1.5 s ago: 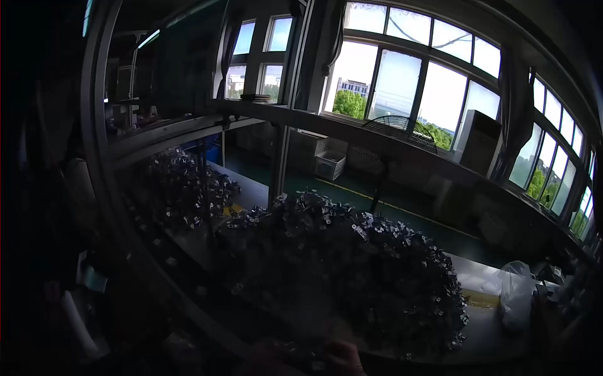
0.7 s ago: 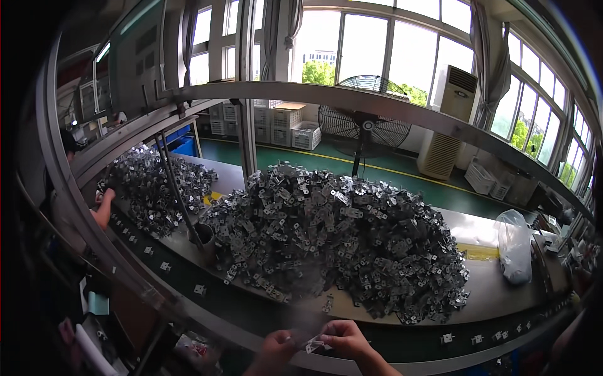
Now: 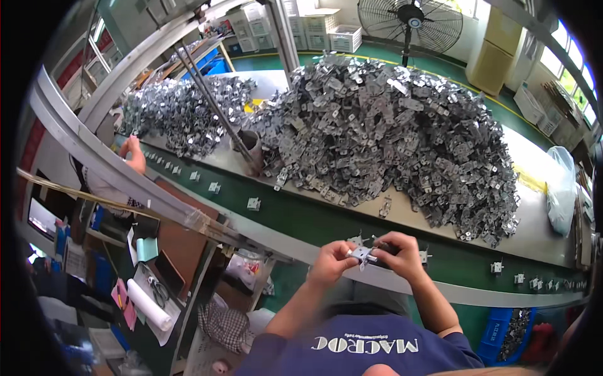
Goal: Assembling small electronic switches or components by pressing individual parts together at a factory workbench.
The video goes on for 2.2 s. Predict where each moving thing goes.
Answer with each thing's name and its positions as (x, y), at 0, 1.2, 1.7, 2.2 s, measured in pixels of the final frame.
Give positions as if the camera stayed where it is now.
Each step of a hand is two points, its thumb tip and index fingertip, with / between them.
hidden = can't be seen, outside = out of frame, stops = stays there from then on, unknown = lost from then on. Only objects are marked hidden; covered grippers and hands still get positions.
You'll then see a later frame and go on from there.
small dark-handled screwdriver: (386, 247) (373, 255) hidden hidden
square metal switch with bracket: (363, 255) (350, 241) (346, 251) (346, 251)
left hand: (355, 257)/(347, 257) (343, 242)/(335, 244) (279, 204)/(266, 197) unknown
right hand: (374, 253)/(379, 243) (365, 260)/(368, 251) unknown

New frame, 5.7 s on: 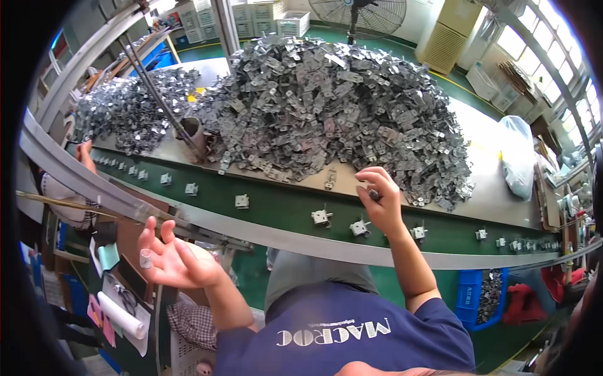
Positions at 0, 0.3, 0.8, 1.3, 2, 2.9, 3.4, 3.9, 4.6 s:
small dark-handled screwdriver: (373, 194) (365, 197) (364, 199) (365, 201) (366, 203) (354, 203) (342, 182) (345, 181) (321, 198)
square metal switch: (241, 201) (241, 201) (241, 201) (241, 201) (241, 201) (241, 201) (241, 201) (272, 206) (277, 205)
flat metal bracket: (331, 179) (331, 179) (331, 179) (331, 179) (331, 179) (331, 179) (332, 179) (330, 183) (302, 213)
left hand: (174, 240)/(140, 246) (182, 237)/(147, 238) (193, 221)/(161, 215) (207, 210)/(179, 198) (214, 209)/(189, 194) (210, 204)/(190, 190) (249, 197)/(244, 184) (276, 215)/(272, 205) (287, 220)/(286, 219)
right hand: (361, 188)/(359, 177) (353, 195)/(353, 184) (355, 196)/(355, 185) (359, 202)/(360, 192) (359, 203)/(360, 195) (348, 203)/(348, 194) (341, 183)/(336, 170) (341, 182)/(344, 172) (310, 207)/(312, 203)

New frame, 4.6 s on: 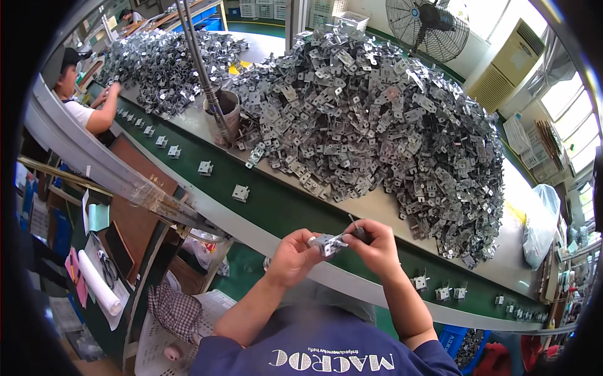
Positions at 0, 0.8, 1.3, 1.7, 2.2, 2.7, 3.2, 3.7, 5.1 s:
small dark-handled screwdriver: (360, 232) (368, 251) (370, 250) (336, 255) (330, 258) (353, 240) (371, 225) (385, 213) (361, 259)
square metal switch: (325, 243) (338, 257) (330, 251) (326, 239) (322, 244) (324, 234) stops
square metal switch: (241, 193) (241, 193) (241, 193) (241, 193) (241, 193) (241, 193) (277, 218) (307, 230) (319, 248)
flat metal bracket: (336, 244) (341, 263) (339, 249) (330, 240) (329, 245) hidden hidden hidden hidden
flat metal bracket: hidden hidden hidden hidden hidden hidden hidden (372, 203) (337, 244)
left hand: (315, 247)/(315, 244) (327, 261)/(322, 254) (320, 253)/(317, 249) (308, 238)/(308, 235) (311, 242)/(307, 239) (316, 238)/(311, 237) (280, 217)/(278, 204) (299, 228)/(297, 229) (314, 247)/(308, 243)
right hand: (345, 239)/(348, 235) (350, 256)/(356, 253) (352, 257)/(360, 243) (339, 264)/(342, 255) (335, 267)/(336, 258) (368, 195)/(366, 181) (375, 201)/(377, 193) (378, 213)/(387, 207) (341, 254)/(347, 255)

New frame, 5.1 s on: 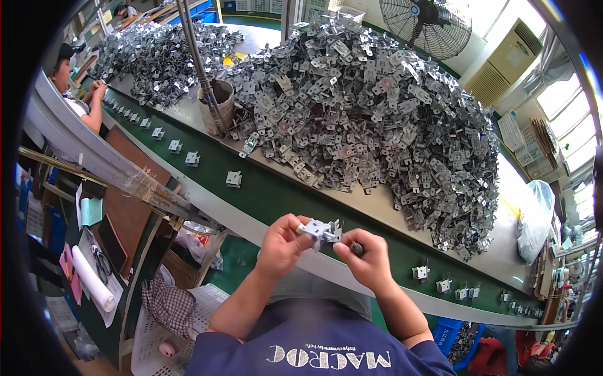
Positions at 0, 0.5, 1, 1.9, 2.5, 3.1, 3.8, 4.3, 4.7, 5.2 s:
small dark-handled screwdriver: (356, 248) (343, 248) (324, 240) (373, 208) (399, 207) (362, 227) (350, 212) (331, 201) (343, 187) (323, 194)
square metal switch: (316, 230) (330, 236) (315, 222) (349, 232) stops
square metal switch: (234, 179) (234, 179) (234, 179) (270, 200) (295, 213) (331, 236) (308, 213) (318, 176) (342, 161) (316, 167)
flat metal bracket: (332, 233) (334, 240) (319, 228) hidden hidden hidden hidden hidden hidden hidden
flat metal bracket: hidden hidden hidden hidden (382, 204) (336, 239) (315, 221) (321, 192) (333, 180) (318, 185)
left hand: (309, 236)/(302, 232) (315, 235)/(311, 236) (299, 226)/(295, 225) (268, 192)/(264, 185) (296, 218)/(292, 216) (315, 239)/(310, 238) (294, 221)/(294, 220) (300, 187)/(298, 188) (311, 177)/(305, 176) (296, 182)/(293, 184)
right hand: (336, 243)/(342, 244) (337, 245)/(343, 240) (328, 250)/(330, 240) (369, 206)/(374, 201) (389, 204)/(399, 204) (344, 234)/(351, 228) (335, 220)/(340, 203) (336, 218)/(337, 207) (345, 206)/(348, 197) (325, 206)/(328, 196)

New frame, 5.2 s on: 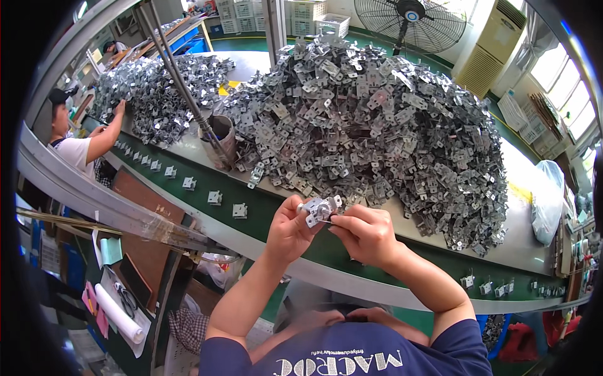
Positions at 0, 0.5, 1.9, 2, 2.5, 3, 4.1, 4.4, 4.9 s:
small dark-handled screwdriver: (331, 218) (387, 180) (371, 215) (371, 213) (373, 211) (375, 210) (373, 223) stops
square metal switch: (315, 211) (308, 250) (317, 257) stops
square metal switch: (239, 211) (239, 211) (261, 219) (263, 215) (275, 207) (292, 213) (276, 205) (299, 219) (334, 238)
flat metal bracket: hidden hidden hidden hidden hidden hidden (392, 206) (359, 234) (346, 236)
left hand: (304, 210)/(301, 212) (304, 253)/(297, 251) (259, 221)/(256, 215) (264, 218)/(259, 212) (272, 204)/(271, 205) (283, 208)/(282, 213) (281, 203)/(275, 206) (292, 222)/(286, 224) (324, 244)/(321, 241)
right hand: (335, 229)/(336, 221) (379, 186)/(385, 177) (373, 220)/(367, 213) (372, 218)/(367, 210) (373, 213)/(363, 203) (377, 219)/(371, 209) (397, 202)/(396, 201) (370, 224)/(371, 221) (353, 230)/(358, 224)

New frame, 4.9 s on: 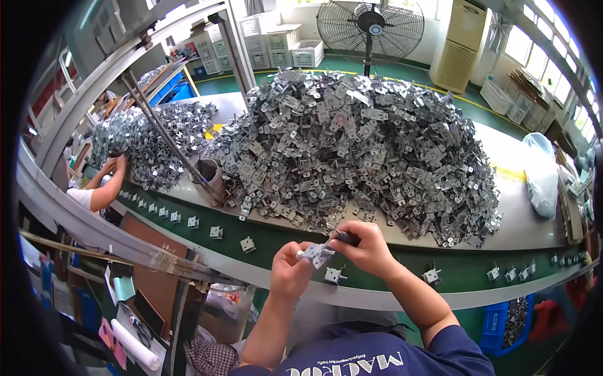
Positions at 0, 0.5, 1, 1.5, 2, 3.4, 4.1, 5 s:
small dark-handled screwdriver: (347, 238) (346, 255) (317, 266) (332, 260) (370, 237) (341, 251) (314, 275) (308, 265)
square metal switch: (315, 254) (315, 266) (300, 257) (306, 257) (306, 266) hidden hidden hidden
square metal switch: (248, 244) (248, 244) (248, 244) (248, 244) (261, 248) (321, 269) (283, 270) (293, 256)
flat metal bracket: (325, 250) (322, 273) (310, 255) (316, 255) hidden hidden hidden hidden
flat metal bracket: hidden hidden hidden hidden hidden (326, 269) (294, 268) (301, 257)
left hand: (304, 260)/(302, 258) (306, 270)/(301, 269) (289, 258)/(287, 256) (305, 263)/(300, 266) (259, 253)/(255, 246) (312, 274)/(305, 273) (274, 273)/(276, 270) (287, 259)/(283, 258)
right hand: (331, 244)/(334, 238) (334, 261)/(338, 249) (325, 276)/(324, 267) (339, 266)/(339, 254) (365, 238)/(367, 232) (332, 261)/(336, 252) (314, 279)/(315, 270) (314, 271)/(312, 264)

